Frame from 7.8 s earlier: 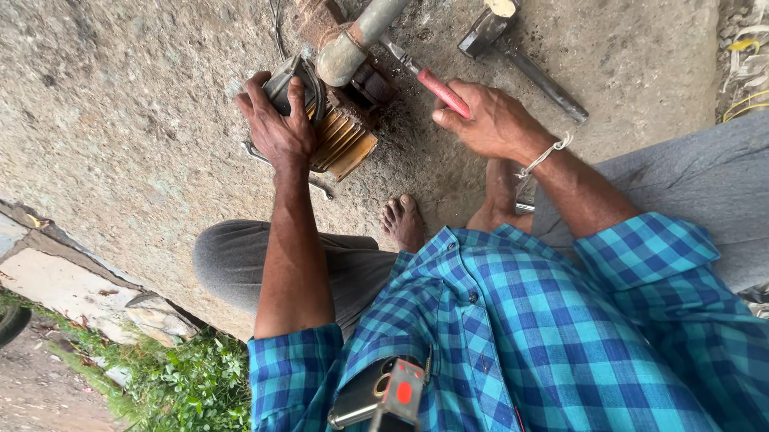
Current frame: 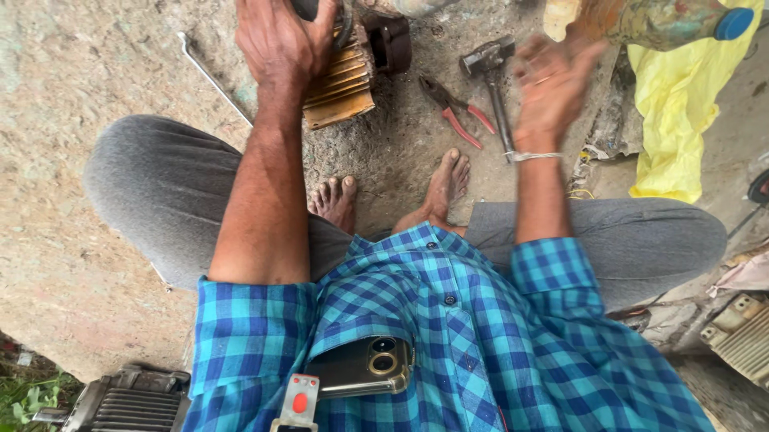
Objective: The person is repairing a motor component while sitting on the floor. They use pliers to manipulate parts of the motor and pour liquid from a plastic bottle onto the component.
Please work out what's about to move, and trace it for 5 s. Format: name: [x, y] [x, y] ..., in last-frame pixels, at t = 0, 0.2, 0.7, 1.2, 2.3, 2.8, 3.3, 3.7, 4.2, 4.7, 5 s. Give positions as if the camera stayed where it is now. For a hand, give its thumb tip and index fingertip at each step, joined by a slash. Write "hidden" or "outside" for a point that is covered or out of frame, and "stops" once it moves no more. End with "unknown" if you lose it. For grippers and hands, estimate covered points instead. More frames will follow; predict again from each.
rusty pump motor with yellow fins and pipe: [348, 62] [348, 63] [339, 70] [327, 67] [336, 27] outside outside outside [366, 27] outside outside
small cream-colored cup: [561, 18] [565, 22] [553, 40] [538, 73] hidden hidden hidden hidden hidden hidden hidden
left hand: outside outside outside [302, 0]/[271, 5] outside [299, 4]/outside [338, 57]/outside [331, 34]/outside [394, 69]/outside [377, 31]/outside [371, 6]/outside
right hand: [599, 46]/[561, 27] [602, 17]/outside [575, 12]/[558, 12] [539, 73]/[538, 46] unknown

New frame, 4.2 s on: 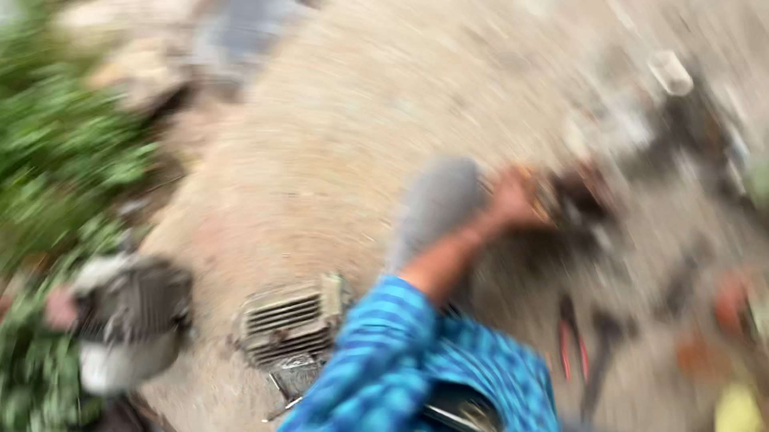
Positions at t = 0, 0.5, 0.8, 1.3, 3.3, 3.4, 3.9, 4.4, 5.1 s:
rusty pump motor with yellow fins and pipe: [555, 196] [557, 176] [564, 162] [525, 167] [575, 191] stops
plastic bottle with blue cap: [715, 366] [715, 366] [715, 366] [715, 366] [596, 245] [594, 244] [590, 241] [581, 238] [579, 237]
left hand: [555, 225]/[538, 161] [553, 202]/[524, 140] [557, 190]/[530, 128] [505, 186]/[499, 147] [566, 228]/[553, 184] [570, 227]/[548, 191] [570, 227]/[550, 192] [571, 226]/[552, 190] [571, 225]/[557, 191]
right hand: [687, 183]/[713, 169] [618, 213]/[657, 206] [622, 247]/[668, 245] [696, 314]/[763, 345] [589, 243]/[637, 213] [587, 241]/[638, 212] [584, 236]/[633, 210] [577, 232]/[617, 209] [577, 231]/[613, 210]

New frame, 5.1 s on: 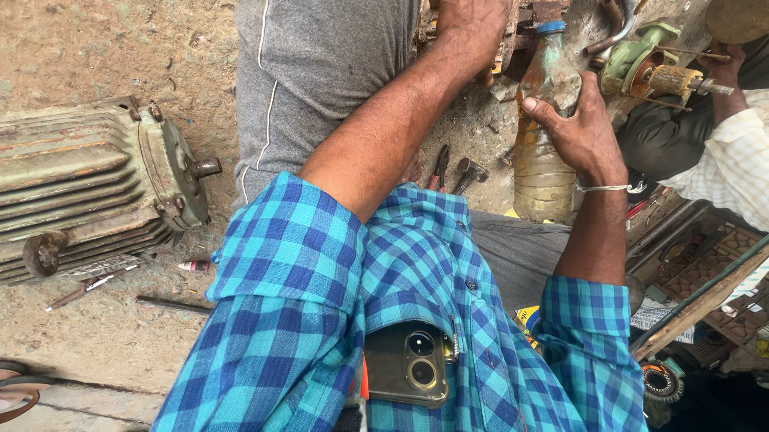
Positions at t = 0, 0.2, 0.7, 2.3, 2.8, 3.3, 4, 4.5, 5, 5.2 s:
rusty pump motor with yellow fins and pipe: [509, 31] [509, 32] [507, 33] hidden hidden [495, 43] [498, 37] [488, 47] [494, 48] [519, 59]
metal-handled hammer: [467, 175] [467, 175] [467, 175] [467, 175] [467, 175] [467, 175] [467, 175] [467, 175] [464, 185] [495, 202]
plastic bottle with blue cap: [546, 125] [548, 126] [555, 126] [538, 146] [536, 140] [558, 123] [577, 110] [566, 111] [558, 129] [558, 129]
right hand: [522, 104]/[562, 74] [524, 105]/[565, 74] [533, 105]/[572, 77] [532, 126]/[581, 94] [536, 120]/[580, 92] [588, 105]/[654, 74] [585, 112]/[631, 139] [573, 129]/[598, 140] [454, 210]/[450, 194] [451, 170]/[457, 168]

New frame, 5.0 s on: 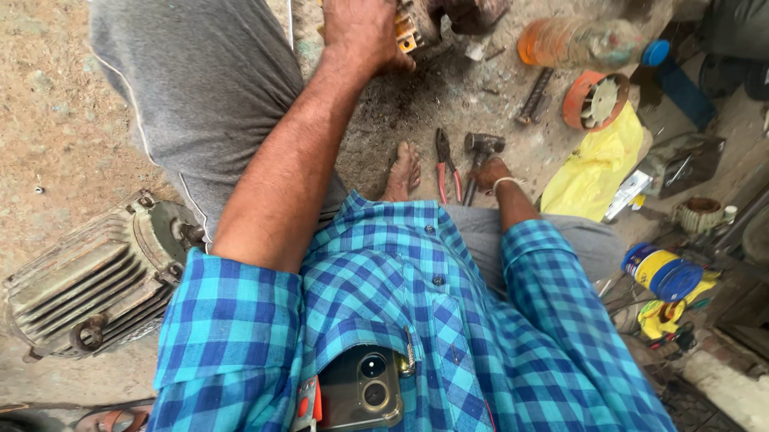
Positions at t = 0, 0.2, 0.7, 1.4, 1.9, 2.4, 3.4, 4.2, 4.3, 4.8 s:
rusty pump motor with yellow fins and pipe: [423, 19] [440, 22] [441, 69] [439, 42] [425, 29] [421, 30] [428, 25] [432, 25] [435, 14] [438, 25]
metal-handled hammer: [479, 158] [514, 165] [538, 127] [617, 6] [558, 3] [545, 1] [500, 32] [424, 59] [459, 29] [468, 18]
left hand: [408, 63]/outside [438, 76]/outside [438, 120]/outside [433, 106]/outside [416, 95]/outside [417, 95]/outside [433, 87]/[386, 3] [441, 81]/outside [439, 77]/outside [443, 82]/outside
right hand: [481, 186]/[473, 171] [459, 148]/[467, 143] [436, 56]/[448, 21] [617, 37]/outside [558, 24]/outside [556, 18]/outside [492, 71]/[489, 33] [442, 83]/[429, 51] [474, 65]/[453, 27] [487, 59]/[479, 13]

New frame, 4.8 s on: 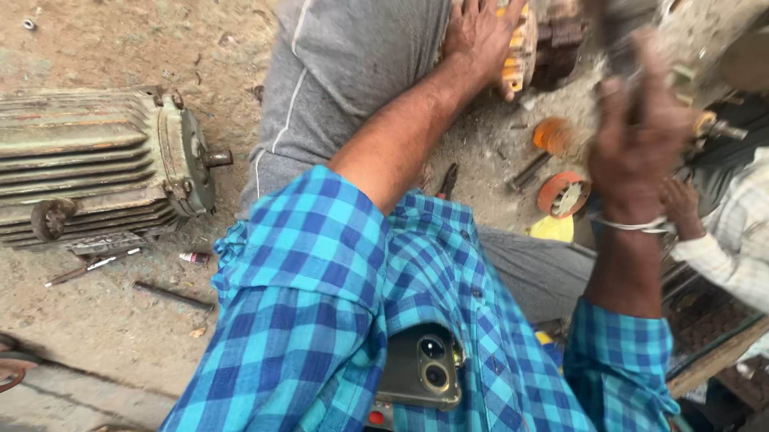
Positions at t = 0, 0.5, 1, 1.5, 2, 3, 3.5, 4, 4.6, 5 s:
rusty pump motor with yellow fins and pipe: [532, 48] [535, 41] [532, 49] [529, 51] [533, 54] [501, 30] [506, 32] [494, 15] [489, 37] [504, 53]
metal-handled hammer: [622, 42] [611, 14] [571, 71] [552, 112] [600, 50] [555, 78] [540, 87] [484, 126] [480, 142] [480, 142]
plastic bottle with blue cap: [570, 142] [570, 142] [570, 142] [570, 142] [570, 142] [570, 142] [570, 142] [570, 142] [569, 85] [585, 123]
left hand: [509, 97]/outside [507, 95]/outside [507, 91]/outside [506, 101]/outside [509, 108]/outside [479, 94]/outside [481, 90]/outside [450, 75]/outside [449, 100]/outside [470, 110]/[499, 6]
right hand: [617, 82]/[639, 40] [617, 49]/[632, 7] [573, 98]/[590, 72] [561, 120]/[576, 100] [605, 66]/[620, 44] [566, 85]/[603, 54] [546, 124]/[545, 118] [505, 141]/[512, 133] [552, 96]/[586, 109] [585, 116]/[608, 138]

